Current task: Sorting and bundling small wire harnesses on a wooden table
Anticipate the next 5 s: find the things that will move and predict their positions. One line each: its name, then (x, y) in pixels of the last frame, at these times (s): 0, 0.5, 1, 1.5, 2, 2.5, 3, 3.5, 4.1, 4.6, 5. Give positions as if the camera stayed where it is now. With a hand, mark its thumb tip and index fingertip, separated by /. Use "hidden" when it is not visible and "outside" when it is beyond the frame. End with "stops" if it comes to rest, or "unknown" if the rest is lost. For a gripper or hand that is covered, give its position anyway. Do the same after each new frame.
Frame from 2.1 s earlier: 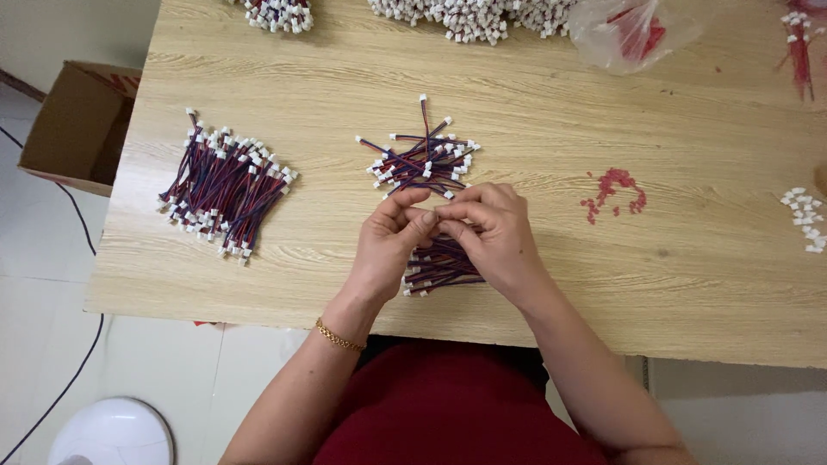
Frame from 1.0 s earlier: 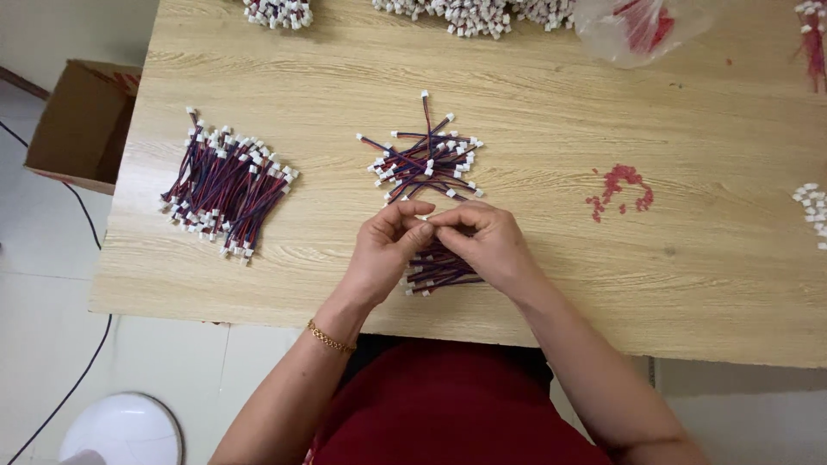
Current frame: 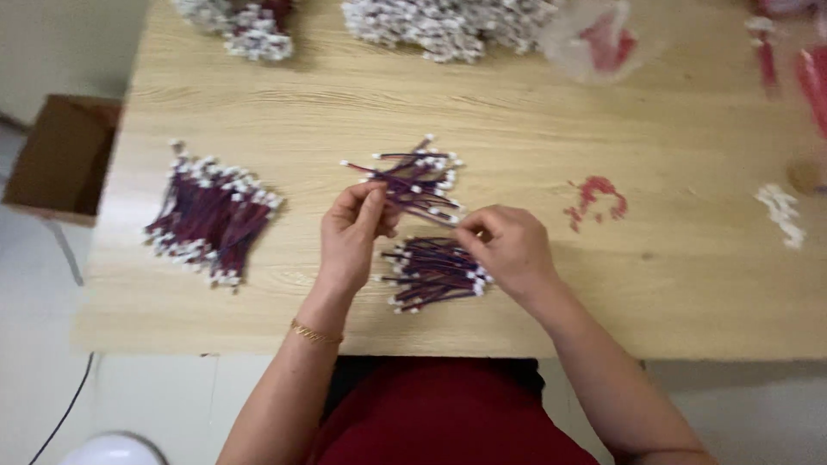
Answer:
red and blue wire harness with white connectors: (420, 211) (460, 232) (469, 239) (450, 268) (453, 251) (447, 256) (415, 267) (421, 318) (448, 372) (473, 342) (485, 319)
left hand: (375, 194)/(382, 188) (417, 232)/(423, 218) (422, 243)/(423, 229) (408, 244)/(410, 226) (390, 256)/(398, 239) (384, 266)/(389, 249) (359, 275)/(364, 258) (373, 283)/(379, 265) (451, 309)/(459, 299) (439, 350)/(446, 339) (453, 351)/(452, 335)
right hand: (455, 231)/(462, 228) (589, 237)/(590, 228) (575, 228)/(585, 227) (591, 233)/(600, 231) (596, 239)/(599, 232) (587, 242)/(593, 234) (596, 245)/(600, 238) (558, 296)/(561, 287) (454, 384)/(449, 380) (478, 346)/(474, 338) (483, 331)/(482, 326)

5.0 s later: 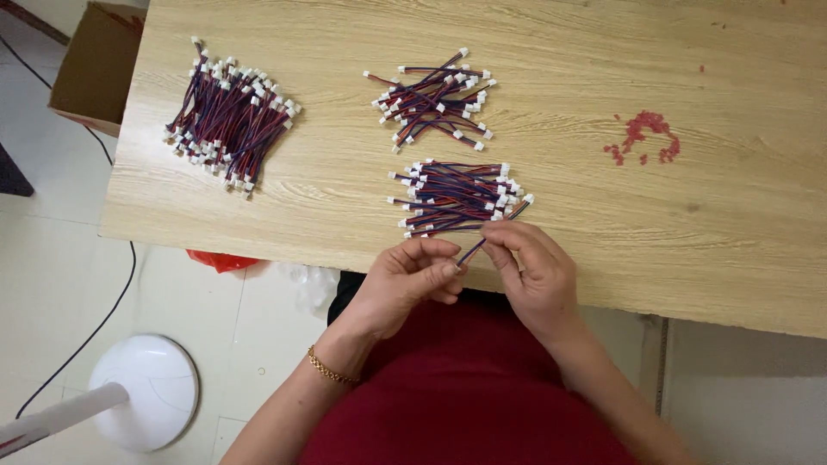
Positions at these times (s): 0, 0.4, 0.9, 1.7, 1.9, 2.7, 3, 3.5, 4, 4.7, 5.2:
red and blue wire harness with white connectors: (491, 234) (471, 218) (456, 216) (464, 177) (462, 177) (457, 178) (459, 176) (457, 179) hidden hidden hidden
red and blue wire harness with white connectors: (403, 88) (403, 88) (403, 88) (403, 88) (403, 88) (403, 88) (403, 88) (403, 88) (409, 92) (385, 103) (432, 146)
left hand: (453, 266)/(455, 252) (424, 231)/(432, 217) (420, 229)/(415, 204) (430, 187)/(429, 167) (430, 181)/(429, 164) (417, 184)/(415, 162) (420, 181)/(418, 160) (423, 188)/(423, 172) (363, 90)/(374, 72) (374, 130)/(367, 118) (395, 160)/(397, 149)
right hand: (486, 243)/(484, 236) (476, 230)/(476, 223) (424, 229)/(421, 224) (433, 188)/(436, 176) (434, 181)/(436, 173) (429, 188)/(425, 176) (431, 191)/(425, 177) (428, 187)/(420, 177) (519, 163)/(515, 145) (628, 134)/(630, 124) (618, 107)/(615, 118)

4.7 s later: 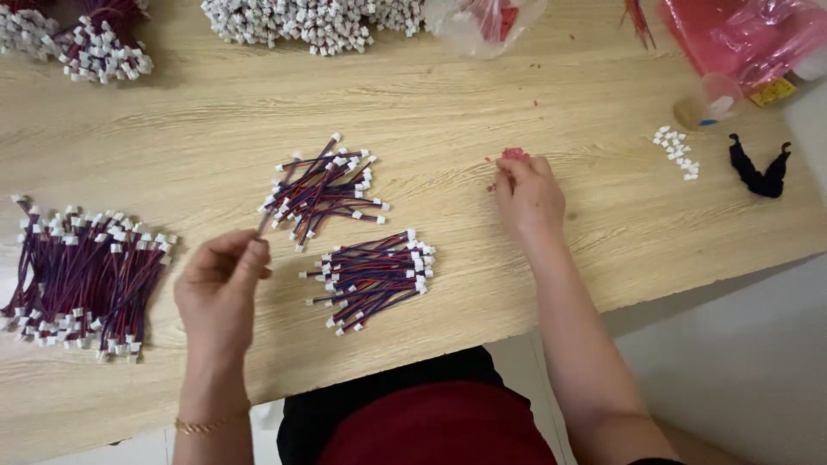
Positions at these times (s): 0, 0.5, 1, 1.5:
red and blue wire harness with white connectors: (269, 216) (332, 241) (334, 236) (349, 227)
left hand: (265, 248)/(253, 238) (298, 271)/(297, 258) (308, 254)/(308, 244) (314, 246)/(308, 234)
right hand: (501, 175)/(499, 164) (484, 153)/(486, 161) (342, 242)/(338, 233) (315, 249)/(310, 240)

